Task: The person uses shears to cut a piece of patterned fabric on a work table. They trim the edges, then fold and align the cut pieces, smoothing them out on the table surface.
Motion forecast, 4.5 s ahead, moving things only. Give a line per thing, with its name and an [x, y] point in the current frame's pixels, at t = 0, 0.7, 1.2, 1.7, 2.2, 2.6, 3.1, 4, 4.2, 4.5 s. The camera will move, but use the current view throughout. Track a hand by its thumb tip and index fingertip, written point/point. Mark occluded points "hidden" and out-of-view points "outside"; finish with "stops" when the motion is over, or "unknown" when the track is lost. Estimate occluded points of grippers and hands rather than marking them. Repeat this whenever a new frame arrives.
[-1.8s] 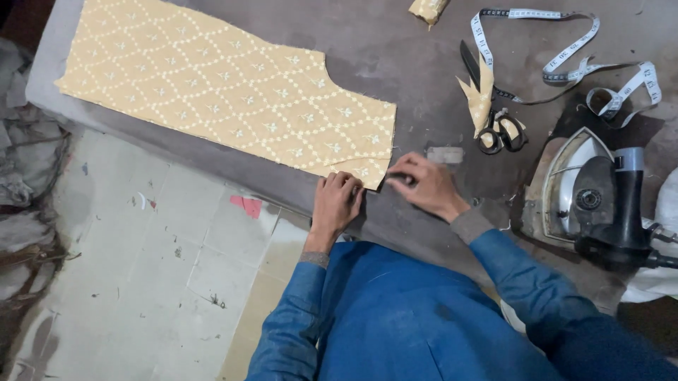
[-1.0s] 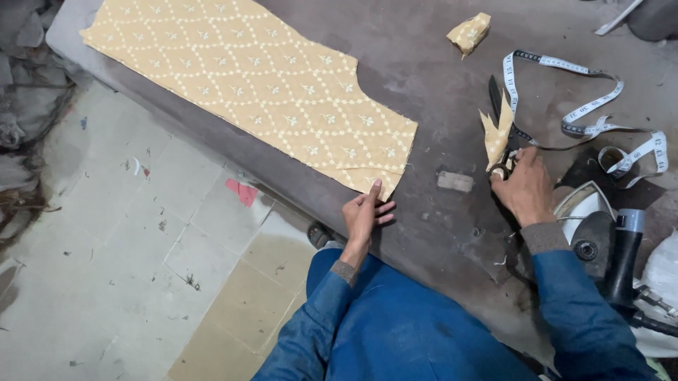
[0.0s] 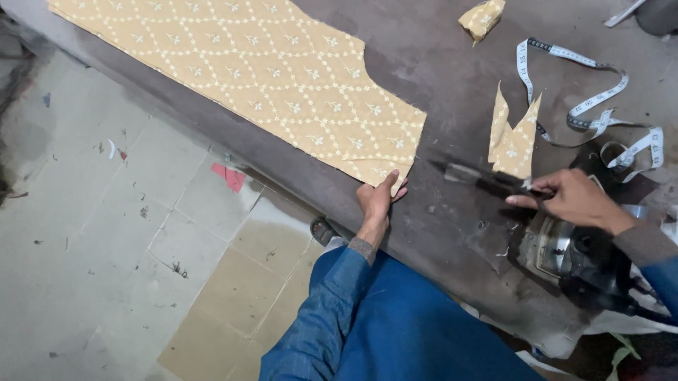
black tailor's shears: [496, 182] [467, 174] [442, 168] [439, 167] [438, 168] [429, 163] [423, 162] [414, 157] stops
large yellow patterned fabric panel: [265, 66] [312, 93] [330, 103] [333, 105] [333, 107] [332, 109] [332, 111] [337, 112] stops
left hand: [398, 172]/[381, 187] [404, 165]/[403, 177] [407, 165]/[401, 172] [407, 165]/[401, 172] [403, 163]/[400, 173] [400, 164]/[396, 174] [397, 166]/[393, 177] [384, 169]/[382, 181] [384, 168]/[382, 180] [382, 163]/[381, 175]
right hand: [516, 204]/[521, 206] [481, 185]/[508, 193] [454, 178]/[479, 188] [452, 176]/[478, 184] [449, 178]/[475, 183] [441, 174]/[465, 181] [436, 171]/[462, 178] [427, 166]/[456, 168] stops

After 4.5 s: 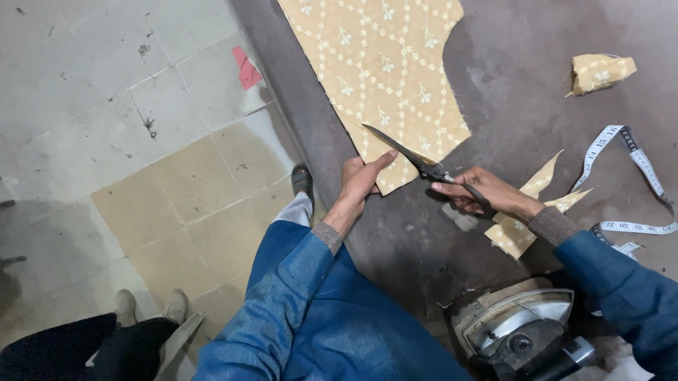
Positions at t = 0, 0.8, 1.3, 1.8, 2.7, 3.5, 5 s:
black tailor's shears: [427, 169] [418, 160] [416, 160] [407, 155] [402, 153] [401, 154] [384, 150]
large yellow patterned fabric panel: [385, 72] [372, 59] [367, 48] [363, 47] [358, 50] [351, 48] [345, 38]
left hand: [392, 154]/[384, 164] [390, 147]/[383, 158] [374, 136]/[371, 142] [374, 137]/[372, 141] [362, 133]/[359, 139] [353, 127]/[353, 130] [346, 123]/[344, 124]
right hand: [433, 187]/[464, 204] [426, 175]/[454, 191] [424, 175]/[454, 190] [411, 168]/[438, 185] [405, 164]/[433, 182] [403, 165]/[432, 184] [384, 162]/[408, 183]

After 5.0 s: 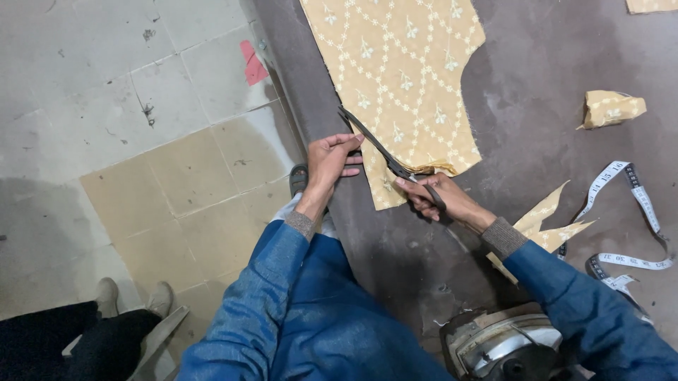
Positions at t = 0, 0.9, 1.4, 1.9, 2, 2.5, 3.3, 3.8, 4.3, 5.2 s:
black tailor's shears: [394, 165] [383, 156] [386, 160] [513, 180] [554, 168] [608, 161] [582, 137] stops
large yellow patterned fabric panel: [398, 76] [390, 71] [391, 66] [429, 36] [429, 36] [429, 36] outside outside outside outside
tapered yellow fabric offcut: hidden hidden [379, 184] [376, 184] [376, 186] [410, 218] [548, 268] stops
left hand: [362, 139]/[359, 138] [361, 137]/[358, 137] [361, 141]/[358, 139] [362, 155]/[361, 157] [369, 160]/[368, 157] [427, 225]/[426, 215] [351, 94]/[354, 86] [312, 64]/[321, 58] [337, 114]/[357, 108] [345, 70]/[354, 76]
right hand: [397, 182]/[419, 204] [386, 171]/[404, 195] [387, 178]/[407, 200] [511, 205]/[517, 232] [543, 191]/[537, 217] [549, 188]/[581, 183] [479, 243]/[515, 218] [356, 146]/[378, 130] [415, 180]/[442, 173] [349, 116]/[365, 106]

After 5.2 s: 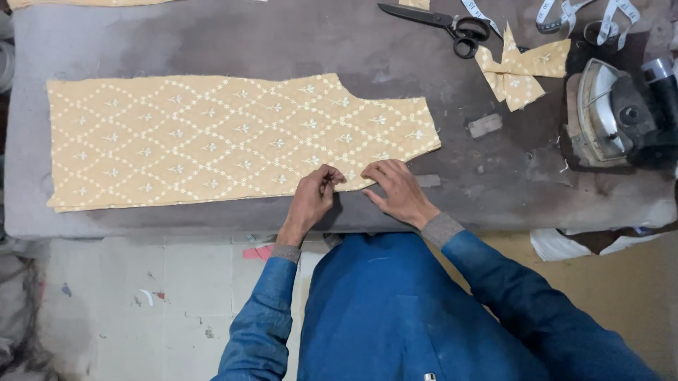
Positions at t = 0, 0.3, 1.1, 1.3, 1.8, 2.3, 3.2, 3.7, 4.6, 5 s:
large yellow patterned fabric panel: [233, 140] [215, 151] [212, 154] [214, 152] [214, 151] [215, 149] [222, 145] [221, 146] [225, 142] [225, 142]
left hand: [334, 184]/[341, 179] [341, 197]/[341, 184] [354, 197]/[354, 185] [354, 198]/[356, 182] [353, 187]/[349, 185] [354, 192]/[349, 183] [363, 188]/[363, 178] [362, 185]/[364, 183] [345, 187]/[353, 172] [343, 179]/[351, 175]
right hand: [365, 191]/[362, 177] [356, 194]/[356, 185] [398, 188]/[398, 182] [388, 191]/[386, 182] [379, 190]/[377, 183] [369, 180]/[368, 180] [386, 175]/[385, 172] [387, 177]/[385, 170] [368, 193]/[366, 180] [354, 194]/[362, 187]

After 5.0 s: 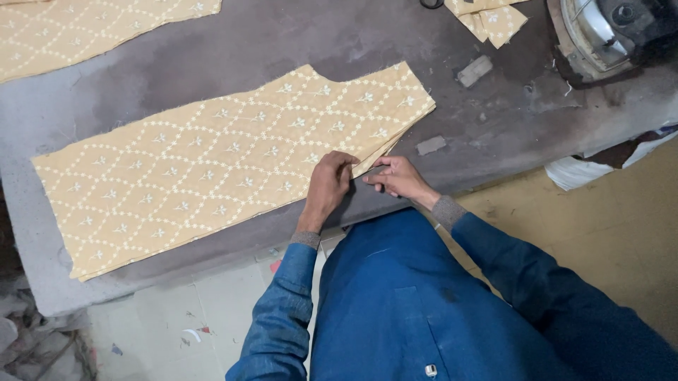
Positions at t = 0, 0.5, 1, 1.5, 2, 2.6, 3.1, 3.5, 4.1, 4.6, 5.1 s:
black tailor's shears: [431, 3] [431, 3] [431, 3] [431, 3] outside outside [519, 105] [500, 117] [458, 133] [426, 141] [412, 145]
left hand: [349, 168]/[356, 161] [355, 168]/[360, 165] [371, 165]/[361, 162] [369, 155]/[364, 160] [371, 155]/[367, 158] [377, 163]/[373, 162] [378, 163]/[373, 166] [378, 163]/[373, 165] [350, 168]/[341, 154] [336, 148]/[304, 131] [339, 149]/[305, 130]
right hand: [365, 180]/[370, 170] [372, 179]/[371, 169] [385, 165]/[375, 153] [424, 162]/[397, 149] outside [432, 27]/outside [501, 136]/[523, 112] [483, 144]/[506, 122] [447, 158]/[463, 135] [434, 161]/[445, 134] [430, 162]/[439, 134]

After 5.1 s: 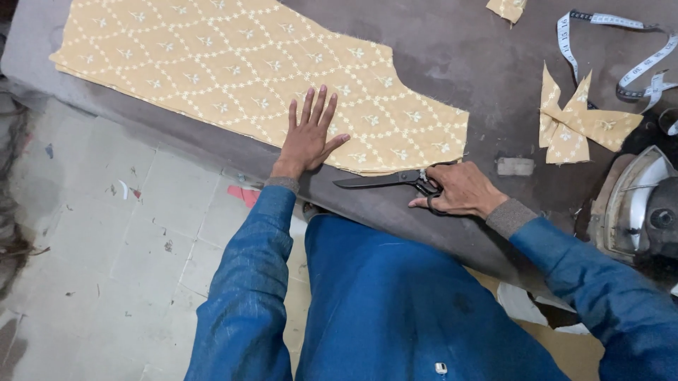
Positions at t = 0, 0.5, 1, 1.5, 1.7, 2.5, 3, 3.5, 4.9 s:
black tailor's shears: [406, 178] [408, 179] [406, 179] [402, 182] [396, 182] [385, 179] [384, 177] [382, 176] [373, 173]
left hand: [352, 135]/[338, 96] [351, 135]/[337, 96] [351, 137]/[336, 98] [349, 136]/[334, 96] [348, 135]/[334, 97] [342, 127]/[333, 97] [339, 134]/[330, 98] [336, 134]/[329, 98] [330, 138]/[327, 97]
right hand: [414, 206]/[439, 189] [415, 202]/[440, 191] [415, 201]/[439, 193] [409, 206]/[437, 198] [401, 204]/[430, 198] [390, 202]/[417, 193] [392, 197]/[418, 190] [389, 195]/[415, 193] [381, 192]/[405, 190]

